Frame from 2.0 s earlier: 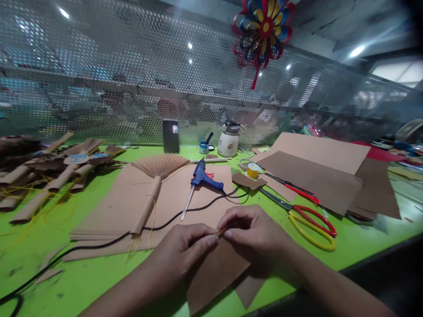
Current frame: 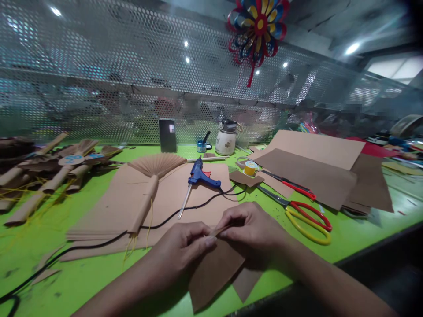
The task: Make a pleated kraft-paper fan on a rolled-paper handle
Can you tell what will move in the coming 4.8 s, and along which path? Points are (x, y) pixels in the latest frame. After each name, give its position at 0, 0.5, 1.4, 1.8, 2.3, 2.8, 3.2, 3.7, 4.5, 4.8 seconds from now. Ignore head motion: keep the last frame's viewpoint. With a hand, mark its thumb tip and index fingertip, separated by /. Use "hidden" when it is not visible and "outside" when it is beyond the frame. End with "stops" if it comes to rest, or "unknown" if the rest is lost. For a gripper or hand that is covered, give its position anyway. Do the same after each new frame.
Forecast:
small brown kraft-paper sheet with a folded edge: (214, 268) (213, 271) (215, 261) (214, 269) (212, 271) (216, 271) (216, 267) (216, 259) (214, 259) (213, 262)
left hand: (218, 240)/(214, 254) (218, 241)/(211, 262) (216, 238)/(209, 256) (220, 243)/(216, 259) (217, 240)/(210, 263) (219, 243)/(215, 264) (218, 238)/(210, 262) (219, 236)/(215, 252) (217, 235)/(212, 255) (215, 233)/(208, 255)

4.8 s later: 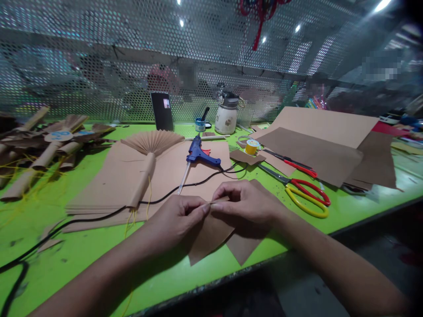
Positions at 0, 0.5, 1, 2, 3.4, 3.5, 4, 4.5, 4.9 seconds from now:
right hand: (214, 210)/(215, 208) (214, 204)/(217, 207) (215, 201)/(217, 208) (214, 203)/(220, 209) (224, 193)/(223, 199) (227, 187)/(223, 191) (213, 202)/(216, 205) (215, 205)/(214, 203) (214, 198)/(219, 204)

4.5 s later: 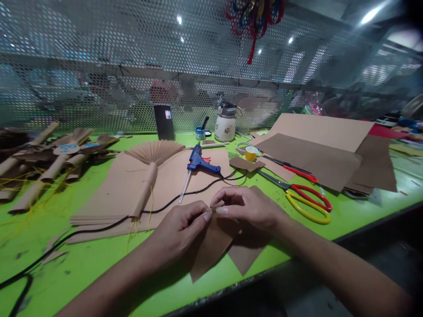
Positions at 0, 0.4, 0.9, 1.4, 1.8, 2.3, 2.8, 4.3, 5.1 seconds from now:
small brown kraft-paper sheet with a folded edge: (213, 241) (214, 243) (211, 242) (213, 239) (217, 240) (217, 238) (213, 241) (219, 229) (220, 228)
left hand: (215, 214)/(206, 232) (214, 213)/(203, 232) (213, 213)/(205, 232) (213, 212)/(204, 231) (215, 214)/(206, 232) (216, 213)/(205, 232) (216, 214)/(202, 232) (205, 215)/(208, 213) (208, 210)/(204, 227)
right hand: (215, 213)/(214, 211) (214, 206)/(219, 213) (212, 209)/(218, 215) (214, 207)/(222, 212) (211, 213)/(219, 213) (216, 199)/(230, 213) (224, 184)/(224, 203) (225, 205)/(230, 210) (225, 205)/(228, 210)

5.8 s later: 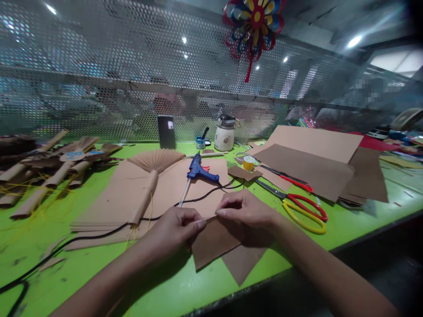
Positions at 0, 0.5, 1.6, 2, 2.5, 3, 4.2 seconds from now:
small brown kraft-paper sheet with a folded edge: (214, 240) (215, 240) (212, 247) (224, 242) (217, 244) (210, 266) (212, 258)
left hand: (210, 221)/(200, 238) (209, 223)/(200, 239) (208, 228)/(198, 246) (207, 231)/(200, 246) (195, 251)/(200, 257) (197, 300)/(203, 300) (195, 276)/(193, 288)
right hand: (219, 216)/(218, 219) (217, 222)/(220, 228) (217, 228)/(222, 236) (224, 224)/(224, 229) (225, 245)/(223, 246) (236, 280)/(224, 288) (233, 262)/(237, 270)

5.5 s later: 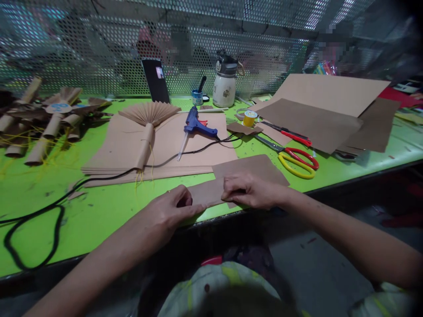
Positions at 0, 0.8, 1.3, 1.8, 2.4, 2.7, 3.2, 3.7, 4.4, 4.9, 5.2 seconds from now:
small brown kraft-paper sheet with a folded edge: (207, 194) (205, 192) (205, 194) (203, 195) (207, 193) (205, 184) (203, 214) (201, 211) stops
right hand: (227, 197)/(229, 205) (229, 199)/(218, 204) (246, 198)/(228, 202) (236, 205)/(237, 209) (223, 210)/(226, 212) (224, 188)/(220, 187) (218, 195)/(216, 201) (206, 196)/(206, 199) (217, 198)/(213, 201) (222, 197)/(220, 198) (222, 197)/(221, 197)

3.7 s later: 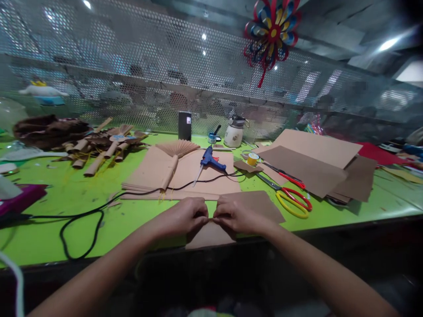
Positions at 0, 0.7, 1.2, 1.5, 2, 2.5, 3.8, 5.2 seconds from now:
small brown kraft-paper sheet with a folded edge: (210, 233) (208, 232) (210, 232) (209, 232) (208, 233) (215, 223) (212, 212) (211, 211)
left hand: (207, 218)/(205, 223) (200, 223)/(202, 228) (193, 226)/(199, 232) (188, 227)/(201, 231) (181, 228)/(198, 229) (222, 210)/(205, 218) (207, 206)/(200, 216) (206, 203)/(196, 211)
right hand: (215, 220)/(214, 223) (224, 224)/(219, 226) (227, 223)/(225, 225) (228, 223)/(226, 223) (228, 225)/(226, 224) (232, 219)/(222, 212) (217, 202)/(216, 207) (218, 204)/(220, 207)

